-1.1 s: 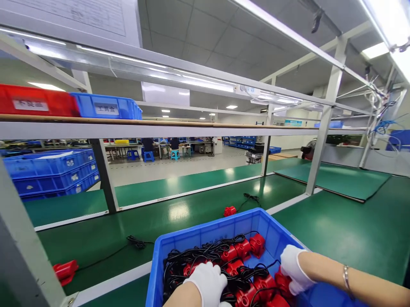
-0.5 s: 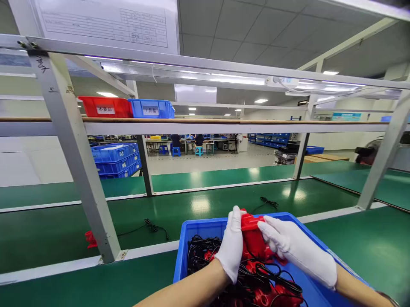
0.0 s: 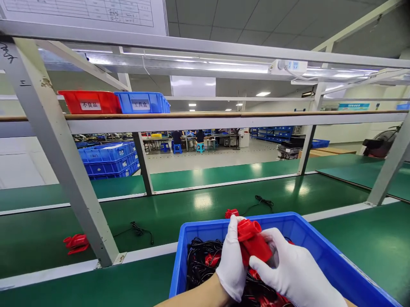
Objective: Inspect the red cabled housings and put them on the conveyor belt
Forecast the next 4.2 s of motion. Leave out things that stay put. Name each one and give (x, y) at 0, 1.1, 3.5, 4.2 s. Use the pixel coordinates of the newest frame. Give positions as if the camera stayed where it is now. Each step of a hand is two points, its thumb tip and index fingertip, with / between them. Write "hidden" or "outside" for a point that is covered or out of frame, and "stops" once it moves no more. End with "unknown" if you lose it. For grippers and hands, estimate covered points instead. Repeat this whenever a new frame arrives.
red housing with black cable: (254, 242) (273, 255) (262, 208) (262, 208)
left hand: (233, 213)/(248, 227) (284, 302)/(260, 231) (253, 299)/(258, 294) (270, 253)/(251, 222)
right hand: (255, 255)/(258, 241) (280, 271)/(282, 276) unknown

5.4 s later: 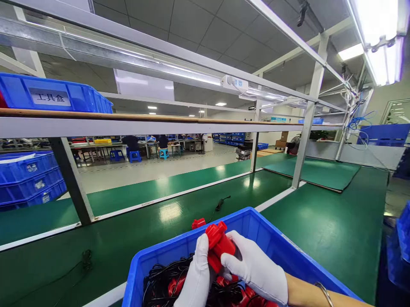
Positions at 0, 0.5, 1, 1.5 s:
red housing with black cable: (220, 245) (219, 246) (222, 252) (220, 259)
right hand: (220, 257)/(222, 252) (222, 258)/(220, 246) (226, 267)/(222, 239) (230, 278)/(230, 248)

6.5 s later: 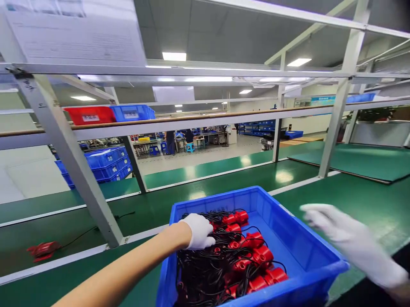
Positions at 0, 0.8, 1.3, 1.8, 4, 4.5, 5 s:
red housing with black cable: hidden (203, 170) (202, 164) (206, 167) hidden (196, 177) (196, 177)
left hand: (217, 241)/(208, 237) (222, 186)/(223, 187) (214, 186)/(229, 191) unknown

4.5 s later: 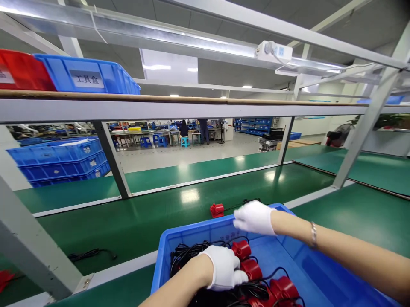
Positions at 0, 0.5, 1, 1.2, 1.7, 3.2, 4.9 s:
red housing with black cable: (283, 290) (290, 295) (277, 247) (273, 240) (272, 234) (308, 216) (232, 202)
left hand: (253, 278)/(236, 278) (261, 278)/(249, 280) (273, 254)/(261, 230) (265, 240)/(260, 232) (255, 237)/(257, 216) (254, 239)/(260, 223) (257, 278)/(253, 279)
right hand: (237, 222)/(243, 223) (292, 280)/(283, 273) (268, 215)/(281, 230) (269, 212)/(268, 222) (264, 241)/(260, 232) (285, 226)/(266, 225) (234, 201)/(238, 199)

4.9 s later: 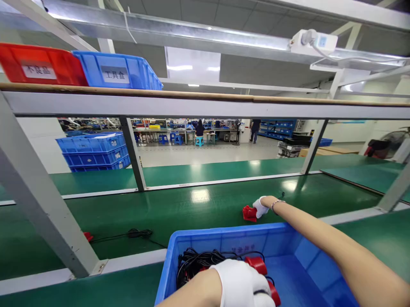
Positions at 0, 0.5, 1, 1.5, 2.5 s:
red housing with black cable: (250, 213) (252, 254) stops
red housing with black cable: hidden (262, 291) (296, 270) (295, 262) (301, 295)
left hand: outside (259, 271)/(253, 276) (276, 254)/(274, 250) (289, 256)/(285, 237) (295, 277)/(302, 262)
right hand: (249, 210)/(254, 208) (264, 295)/(261, 282) (295, 241)/(305, 259) (301, 283)/(288, 265) outside/(317, 291)

